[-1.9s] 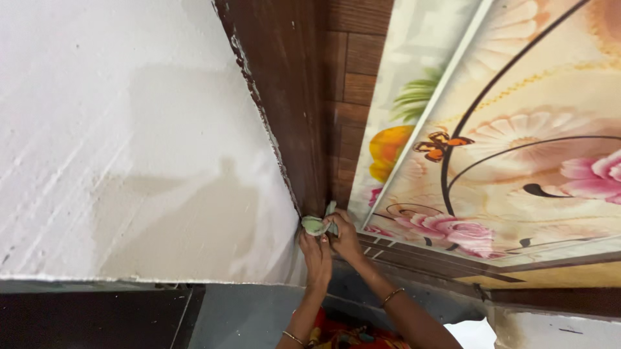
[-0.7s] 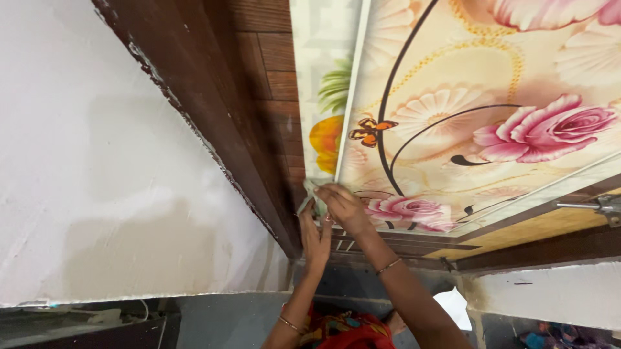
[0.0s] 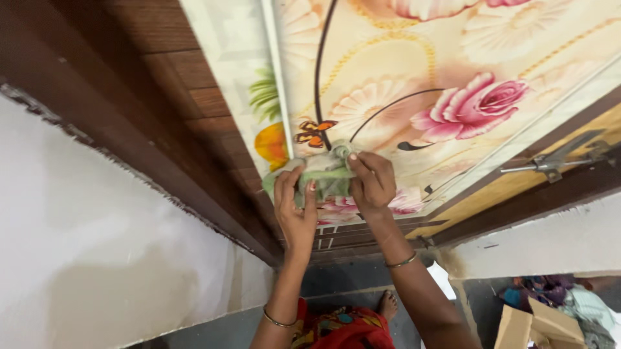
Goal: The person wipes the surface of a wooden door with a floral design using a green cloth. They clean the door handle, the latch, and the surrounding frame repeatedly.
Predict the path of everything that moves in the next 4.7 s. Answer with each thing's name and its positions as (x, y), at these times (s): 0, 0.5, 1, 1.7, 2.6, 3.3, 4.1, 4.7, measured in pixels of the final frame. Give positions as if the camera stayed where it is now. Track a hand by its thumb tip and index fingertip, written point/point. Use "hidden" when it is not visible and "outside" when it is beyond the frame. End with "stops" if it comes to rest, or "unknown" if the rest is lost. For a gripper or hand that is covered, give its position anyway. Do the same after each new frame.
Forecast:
green cloth: (320, 176) (366, 190) (396, 187) (403, 184) (453, 189) (479, 199) (521, 224) (532, 211)
left hand: (314, 186)/(302, 170) (359, 199)/(354, 184) (386, 184)/(385, 172) (406, 173)/(363, 140) (485, 197)/(453, 148) (516, 209)/(497, 158) (509, 206)/(500, 159) (505, 203)/(499, 158)
right hand: (358, 170)/(351, 159) (391, 192)/(387, 181) (387, 215)/(401, 182) (385, 200)/(407, 176) (435, 200)/(477, 176) (481, 198)/(519, 182) (537, 212)/(547, 201) (553, 197)/(557, 181)

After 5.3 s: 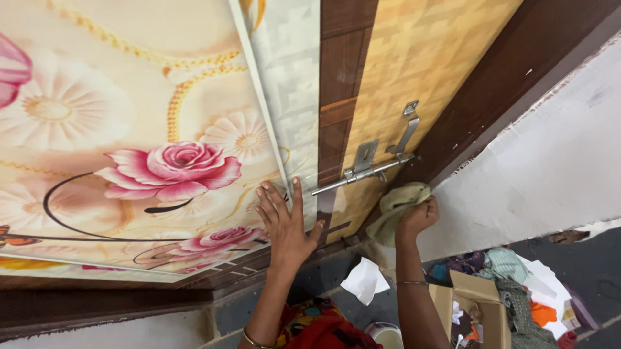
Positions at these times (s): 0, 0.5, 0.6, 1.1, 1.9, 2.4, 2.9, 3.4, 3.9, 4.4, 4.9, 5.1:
green cloth: (397, 209) (379, 194) (380, 193) (339, 211) (278, 211) (185, 222) (28, 272) (123, 282) outside outside outside outside
left hand: (322, 220)/(293, 180) (323, 225)/(295, 180) (322, 224)/(296, 180) (317, 227)/(294, 186) (273, 226)/(260, 215) (169, 250)/(156, 226) (20, 287)/outside (115, 290)/(102, 289) outside outside outside outside
right hand: (420, 200)/(416, 195) (391, 182)/(404, 169) (390, 185)/(402, 173) (341, 201)/(354, 192) (282, 207)/(293, 198) (183, 225)/(189, 204) (50, 274)/(33, 260) (126, 293)/(112, 280) outside outside outside outside

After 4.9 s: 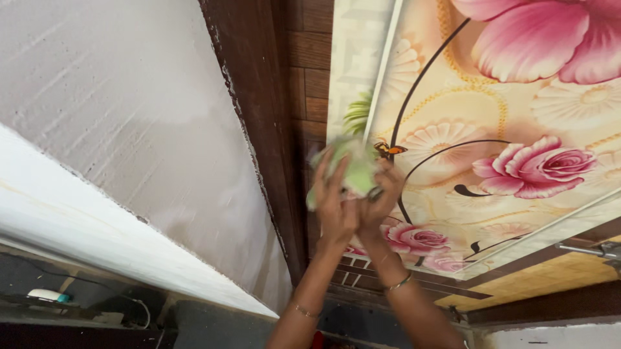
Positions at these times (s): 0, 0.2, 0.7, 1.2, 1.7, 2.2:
green cloth: (349, 171) (381, 117) (339, 166) (404, 156) (481, 152) (550, 183)
left hand: (351, 189)/(345, 156) (408, 154)/(387, 94) (376, 188)/(346, 143) (398, 185)/(406, 135) (467, 178)/(460, 147) (463, 175)/(437, 131)
right hand: (355, 177)/(375, 175) (389, 126)/(424, 109) (370, 166)/(372, 149) (390, 167)/(401, 162) (433, 165)/(466, 145) (529, 164)/(593, 155)

